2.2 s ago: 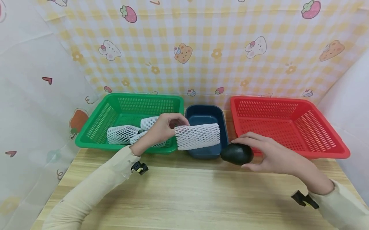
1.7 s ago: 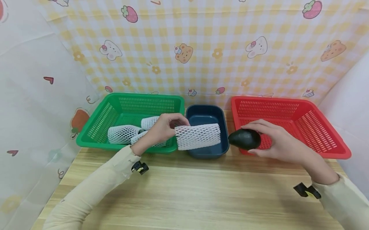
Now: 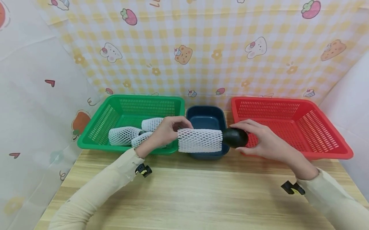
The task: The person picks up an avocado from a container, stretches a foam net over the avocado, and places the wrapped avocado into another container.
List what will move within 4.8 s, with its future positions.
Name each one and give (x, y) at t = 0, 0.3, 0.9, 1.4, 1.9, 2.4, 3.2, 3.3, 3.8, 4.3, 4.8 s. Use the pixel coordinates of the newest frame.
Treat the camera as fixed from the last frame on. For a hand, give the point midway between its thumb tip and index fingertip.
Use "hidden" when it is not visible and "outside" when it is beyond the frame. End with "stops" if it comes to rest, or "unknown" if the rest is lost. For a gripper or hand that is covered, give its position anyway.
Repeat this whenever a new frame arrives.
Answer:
dark green avocado: (233, 137) (229, 140) (224, 140) (223, 140) (219, 141) (217, 142) (216, 142) (216, 142) (214, 140) (210, 140) (205, 140)
left hand: (188, 132) (189, 132) (189, 133) (188, 135) (189, 135) (188, 137) (204, 140) (204, 140) (203, 139) (206, 138) (208, 141)
right hand: (233, 142) (230, 142) (225, 144) (222, 143) (218, 142) (216, 145) (216, 143) (216, 143) (219, 141) (219, 140) (216, 141)

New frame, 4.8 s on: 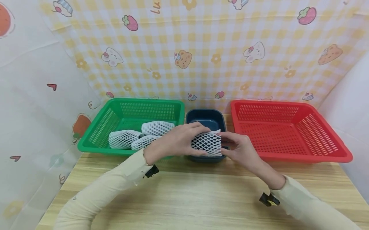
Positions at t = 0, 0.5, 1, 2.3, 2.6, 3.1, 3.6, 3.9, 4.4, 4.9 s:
dark green avocado: (205, 143) (202, 143) (201, 143) (204, 142) (205, 143) (202, 143) (201, 145) (199, 147) (194, 142) (184, 136)
white foam net sleeve: (203, 143) (202, 143) (201, 144) (205, 142) (206, 143) (203, 143) (202, 145) (199, 147) (195, 143) (185, 136)
left hand: (208, 143) (206, 144) (206, 144) (184, 144) (175, 145) (188, 145) (200, 147) (200, 148) (193, 143) (183, 137)
right hand: (215, 144) (215, 144) (220, 137) (208, 141) (210, 141) (207, 141) (203, 144) (201, 145) (212, 147) (236, 144)

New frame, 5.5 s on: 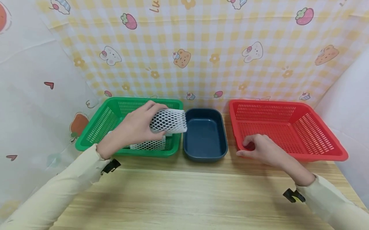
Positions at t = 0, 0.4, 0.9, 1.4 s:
dark green avocado: (164, 121) (139, 114) (127, 113) (127, 117)
white foam net sleeve: (167, 121) (141, 114) (128, 114) (129, 117)
left hand: (164, 121) (139, 115) (126, 113) (127, 117)

